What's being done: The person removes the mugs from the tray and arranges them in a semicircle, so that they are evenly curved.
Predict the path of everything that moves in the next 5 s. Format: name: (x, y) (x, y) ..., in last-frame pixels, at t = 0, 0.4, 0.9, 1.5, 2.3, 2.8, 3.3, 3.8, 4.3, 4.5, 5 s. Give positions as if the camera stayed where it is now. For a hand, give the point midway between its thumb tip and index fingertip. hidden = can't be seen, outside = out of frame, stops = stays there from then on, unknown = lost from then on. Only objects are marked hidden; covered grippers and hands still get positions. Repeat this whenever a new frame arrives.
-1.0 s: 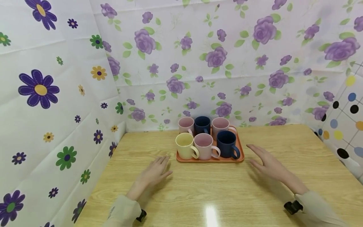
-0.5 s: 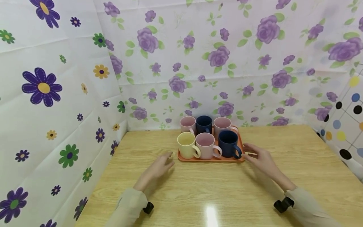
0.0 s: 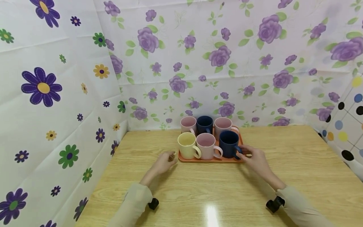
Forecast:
dark blue mug: (229, 144) (229, 144) (229, 145) (233, 144) (238, 147) (231, 152) (223, 159) (215, 166) (202, 175) (197, 179) (179, 196)
right hand: (233, 149) (234, 150) (235, 150) (240, 150) (249, 154) (243, 158) (236, 163) (228, 169) (216, 176) (211, 179) (195, 192)

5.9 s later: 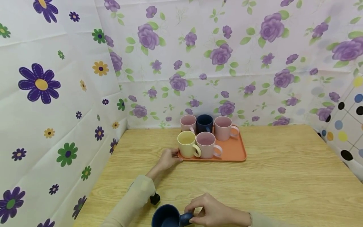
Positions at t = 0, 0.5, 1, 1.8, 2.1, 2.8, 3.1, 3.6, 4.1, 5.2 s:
pink mug: (206, 145) (206, 145) (206, 145) (207, 145) (212, 142) (203, 148) (192, 161) (178, 185) (177, 189) (181, 190)
right hand: (185, 215) (191, 195) (209, 151) (217, 146) (220, 145) (216, 151) (206, 159) (193, 179) (192, 187) (195, 182)

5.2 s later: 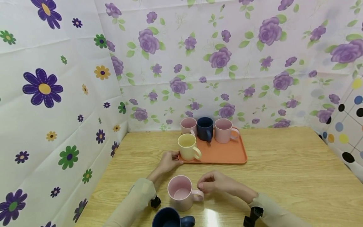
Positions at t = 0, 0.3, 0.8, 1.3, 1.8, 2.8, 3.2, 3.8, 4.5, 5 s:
yellow mug: (187, 147) (187, 147) (187, 147) (188, 146) (188, 147) (186, 149) (186, 153) (189, 162) (193, 169) (195, 170)
right hand: (196, 184) (194, 172) (196, 154) (193, 148) (192, 150) (193, 152) (194, 156) (199, 164) (203, 173) (206, 172)

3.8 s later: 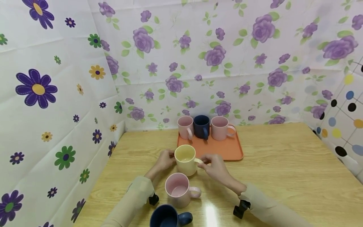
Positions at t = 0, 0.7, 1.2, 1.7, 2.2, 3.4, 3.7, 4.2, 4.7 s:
yellow mug: (186, 160) (191, 167) stops
pink mug: (220, 128) (220, 128) (220, 128) (220, 128) (220, 128) (223, 133) (224, 134) (224, 135) (222, 139)
right hand: (195, 162) (200, 170) (202, 169) (215, 149) (228, 130) (229, 135) (230, 135) (231, 138) (230, 142)

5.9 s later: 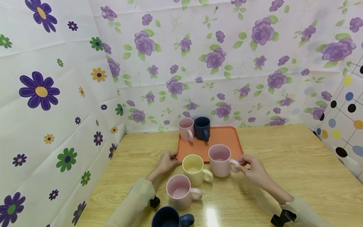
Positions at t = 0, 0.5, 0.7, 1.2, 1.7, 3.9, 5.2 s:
pink mug: (220, 161) (222, 167) stops
dark blue mug: (202, 128) (202, 128) (202, 128) (202, 128) (202, 128) (204, 131) (234, 143)
right hand: (231, 165) (233, 171) (234, 172) (234, 176) (235, 171) (209, 138) (242, 148)

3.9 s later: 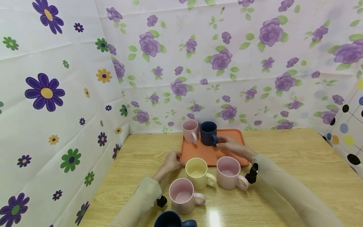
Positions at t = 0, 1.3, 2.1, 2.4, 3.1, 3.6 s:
dark blue mug: (208, 133) (239, 147) (265, 176) (266, 184) (265, 190) (257, 195)
right hand: (213, 141) (248, 152) (275, 183) (278, 194) (278, 202) (278, 185)

